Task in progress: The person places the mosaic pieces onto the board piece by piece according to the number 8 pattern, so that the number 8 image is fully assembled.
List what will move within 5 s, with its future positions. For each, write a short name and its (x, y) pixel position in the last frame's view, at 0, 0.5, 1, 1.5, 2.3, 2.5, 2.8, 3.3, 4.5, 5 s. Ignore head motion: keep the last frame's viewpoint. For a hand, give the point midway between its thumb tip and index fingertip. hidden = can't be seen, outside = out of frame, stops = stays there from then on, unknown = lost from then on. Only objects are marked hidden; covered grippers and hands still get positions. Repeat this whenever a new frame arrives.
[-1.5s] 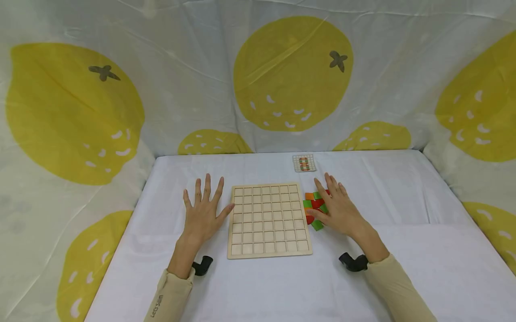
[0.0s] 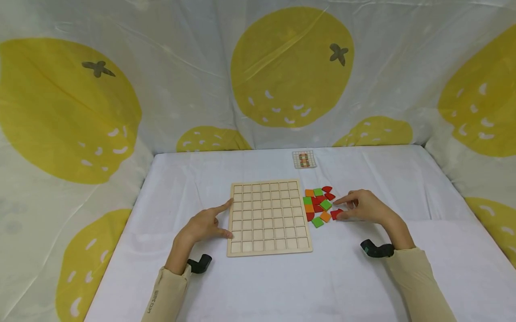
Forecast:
red quarter-circle mosaic piece: (336, 214) (335, 211) (336, 207) (337, 205) (334, 202) (334, 202) (329, 200) (295, 196) (284, 193) (277, 194)
right hand: (330, 213) (330, 212) (330, 210) (335, 205) (332, 206) (331, 205) (326, 202) (290, 199) (279, 196) (273, 196)

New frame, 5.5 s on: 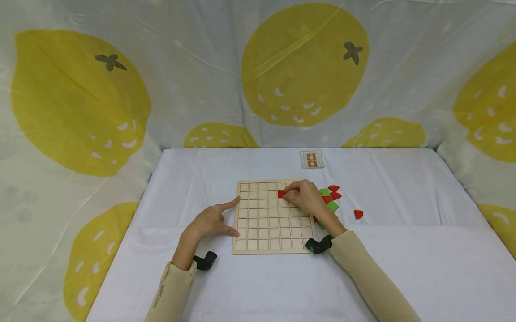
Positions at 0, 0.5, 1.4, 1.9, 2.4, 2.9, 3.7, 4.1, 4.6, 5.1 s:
green square mosaic piece: hidden hidden (331, 205) (332, 203) (319, 201) (294, 203) (284, 202) stops
right hand: (277, 195) (290, 197) (327, 207) (330, 206) (318, 204) (291, 205) (281, 202) (280, 203) (283, 202) (314, 202)

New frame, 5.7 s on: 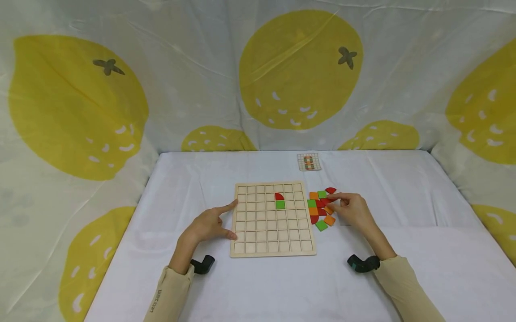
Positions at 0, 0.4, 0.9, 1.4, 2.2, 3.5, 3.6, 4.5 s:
red quarter-circle mosaic piece: (325, 201) (325, 202) (328, 206) (332, 207) (333, 208) (330, 209) (328, 208) (296, 213)
right hand: (323, 203) (324, 205) (323, 205) (328, 207) (331, 211) (327, 211) (325, 210) (292, 216)

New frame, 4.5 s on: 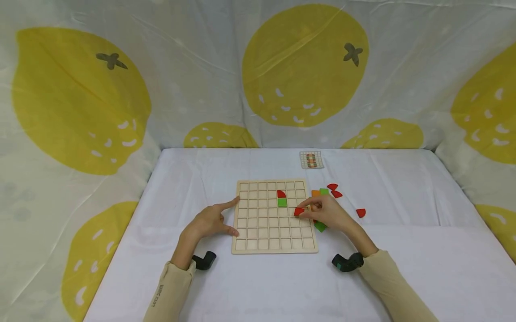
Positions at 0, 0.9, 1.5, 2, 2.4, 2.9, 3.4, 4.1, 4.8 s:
red quarter-circle mosaic piece: (298, 211) (284, 211) stops
orange square mosaic piece: (334, 213) (334, 213) (334, 213) (334, 213) (333, 212) (334, 212) (333, 211) (312, 210) (281, 211)
right hand: (293, 214) (279, 213) (280, 211) (314, 214) (325, 215) (331, 213) (333, 214) (311, 212) (278, 212)

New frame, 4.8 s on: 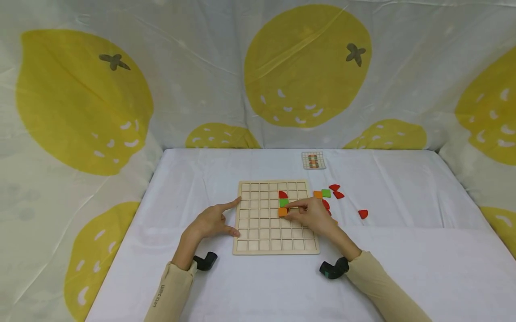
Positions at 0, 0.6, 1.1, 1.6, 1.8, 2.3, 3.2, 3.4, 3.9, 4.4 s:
right hand: (279, 213) (273, 213) (272, 214) (273, 213) (280, 212) (302, 214) (322, 207) (321, 204) (321, 206) (325, 209)

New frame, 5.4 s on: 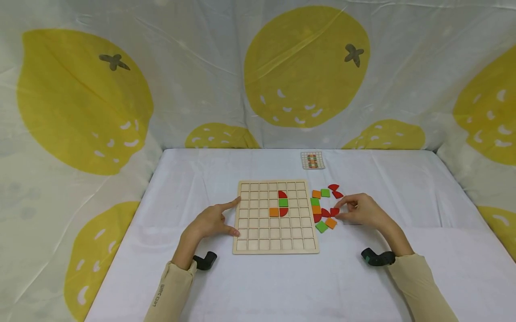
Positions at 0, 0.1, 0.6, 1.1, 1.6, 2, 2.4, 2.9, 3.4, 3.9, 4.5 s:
red quarter-circle mosaic piece: (335, 212) (335, 211) (331, 208) (331, 209) (324, 204) (300, 207) (273, 212) (265, 212) stops
right hand: (332, 214) (333, 214) (329, 210) (330, 211) (322, 208) (297, 210) (269, 214) (260, 215) (260, 213) (261, 213) (297, 203)

